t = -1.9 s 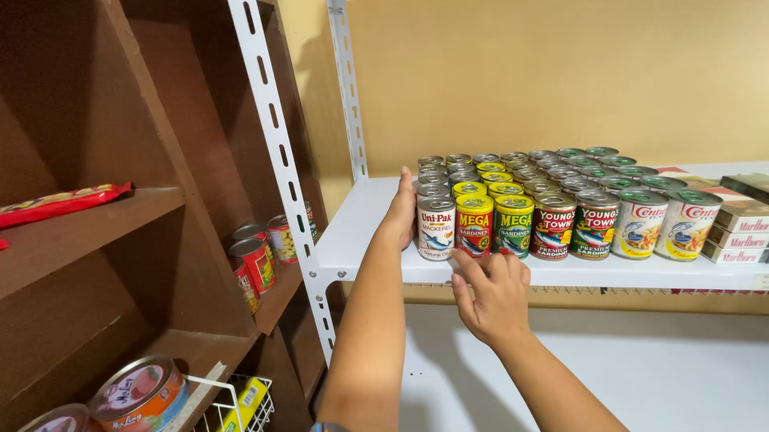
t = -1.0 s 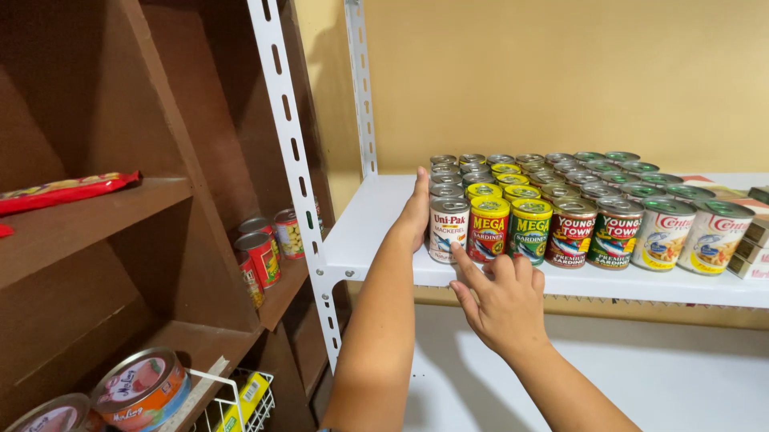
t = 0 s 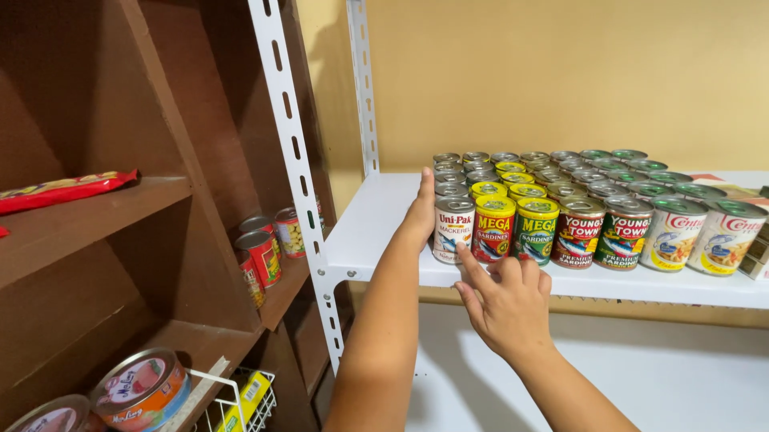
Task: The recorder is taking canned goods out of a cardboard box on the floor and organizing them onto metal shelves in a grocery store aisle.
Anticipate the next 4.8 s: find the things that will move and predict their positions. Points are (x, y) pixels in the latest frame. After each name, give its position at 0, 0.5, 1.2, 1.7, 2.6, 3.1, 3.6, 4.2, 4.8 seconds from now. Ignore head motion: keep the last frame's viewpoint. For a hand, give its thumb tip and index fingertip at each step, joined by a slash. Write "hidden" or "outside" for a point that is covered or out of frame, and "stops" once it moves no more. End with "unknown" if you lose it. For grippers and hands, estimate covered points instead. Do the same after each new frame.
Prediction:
left hand: (426, 169)/(442, 180) (406, 172)/(405, 171) (728, 336)/(705, 292) outside outside outside outside unknown
right hand: (460, 286)/(459, 247) (461, 296)/(474, 250) outside outside outside outside outside unknown

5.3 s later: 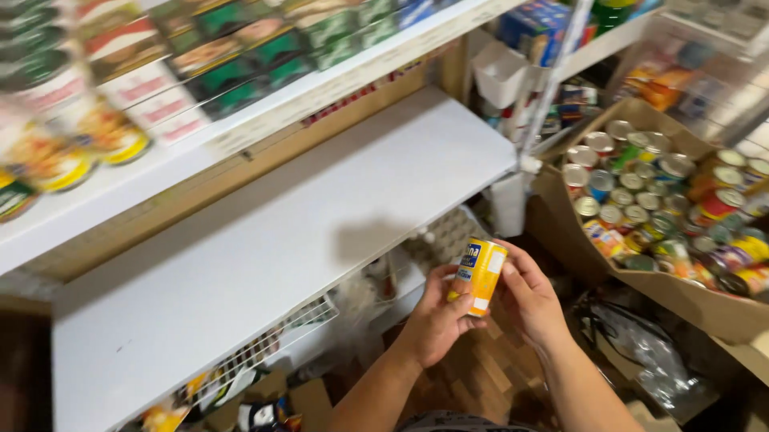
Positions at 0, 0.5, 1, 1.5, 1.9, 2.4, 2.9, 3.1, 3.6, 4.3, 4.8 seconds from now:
yellow Argentina meat loaf can: (478, 276) (337, 303) (171, 363) outside outside outside outside outside outside outside outside
left hand: (466, 299)/(460, 270) (293, 336)/(308, 310) (115, 430)/(149, 388) outside outside outside outside outside outside outside outside
right hand: (508, 265)/(494, 244) (339, 302)/(330, 264) (159, 370)/(143, 331) outside outside outside outside outside outside outside outside

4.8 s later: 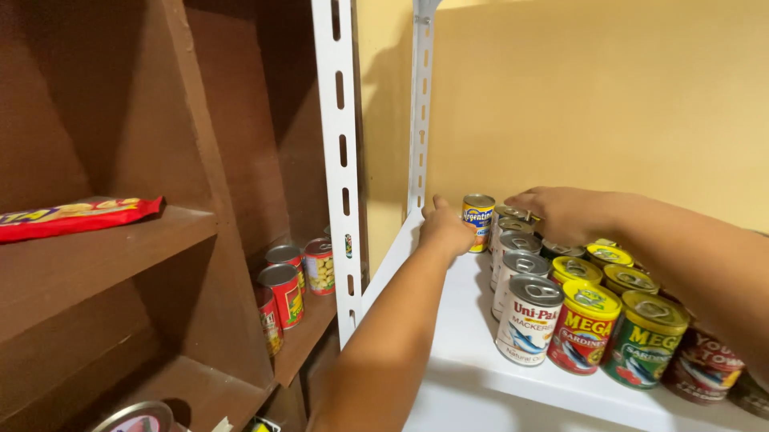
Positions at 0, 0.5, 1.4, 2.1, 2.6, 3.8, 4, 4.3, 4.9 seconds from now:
left hand: (481, 241)/(432, 196) (499, 223)/(463, 163) unknown
right hand: (546, 234)/(510, 201) (624, 257)/(586, 204) unknown

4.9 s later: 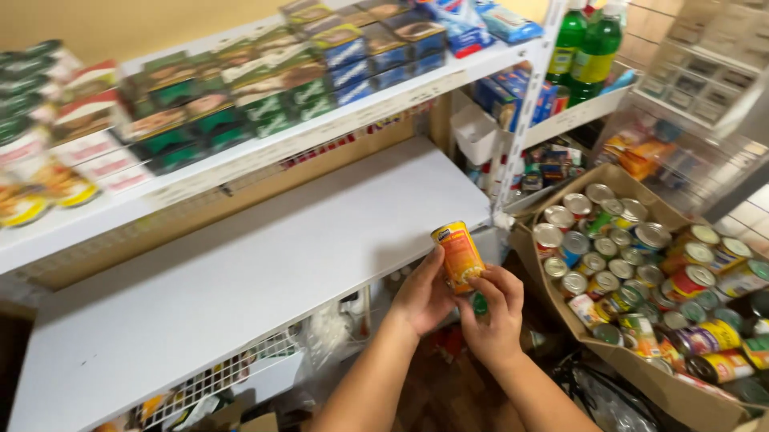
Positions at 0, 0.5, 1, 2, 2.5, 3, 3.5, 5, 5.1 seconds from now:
yellow Argentina meat loaf can: (459, 257) (322, 319) outside outside outside outside outside outside outside
left hand: (433, 248)/(460, 247) (288, 313)/(331, 299) outside/(116, 410) outside outside outside outside outside outside
right hand: (457, 296)/(473, 279) (340, 355)/(328, 359) outside outside outside outside outside outside outside

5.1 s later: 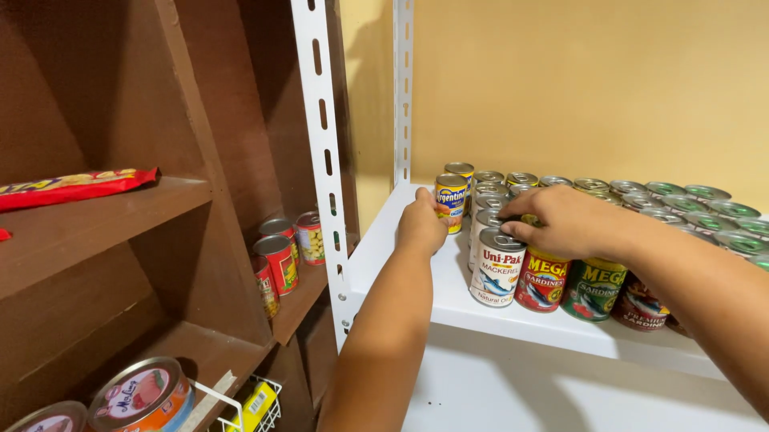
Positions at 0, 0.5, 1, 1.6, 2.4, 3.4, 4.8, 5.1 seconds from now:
left hand: (456, 221)/(434, 209) (456, 222)/(438, 210) (457, 222)/(438, 210) (461, 227)/(443, 199) (460, 227)/(422, 205) (708, 389)/outside unknown
right hand: (504, 230)/(502, 217) (504, 232)/(502, 217) (507, 233)/(502, 219) (503, 233)/(501, 220) (502, 234)/(497, 212) outside/(768, 370) unknown

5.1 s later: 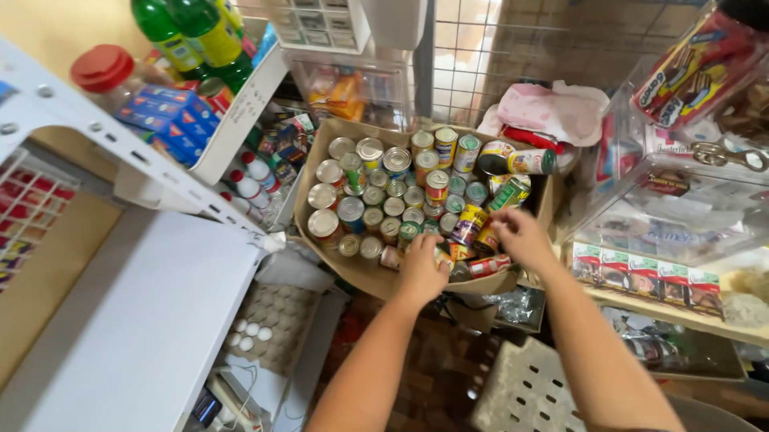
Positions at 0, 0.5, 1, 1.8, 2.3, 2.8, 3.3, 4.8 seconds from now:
yellow Argentina meat loaf can: (446, 146) (446, 146) (450, 157) (406, 248) (313, 342) outside outside hidden
left hand: (444, 263)/(440, 239) (439, 280)/(433, 254) (436, 279)/(432, 253) (384, 269)/(392, 255) (290, 369)/(327, 347) outside outside unknown
right hand: (492, 225)/(491, 218) (467, 215)/(467, 201) (453, 166)/(452, 152) (414, 222)/(416, 214) (330, 297)/(292, 297) outside outside unknown

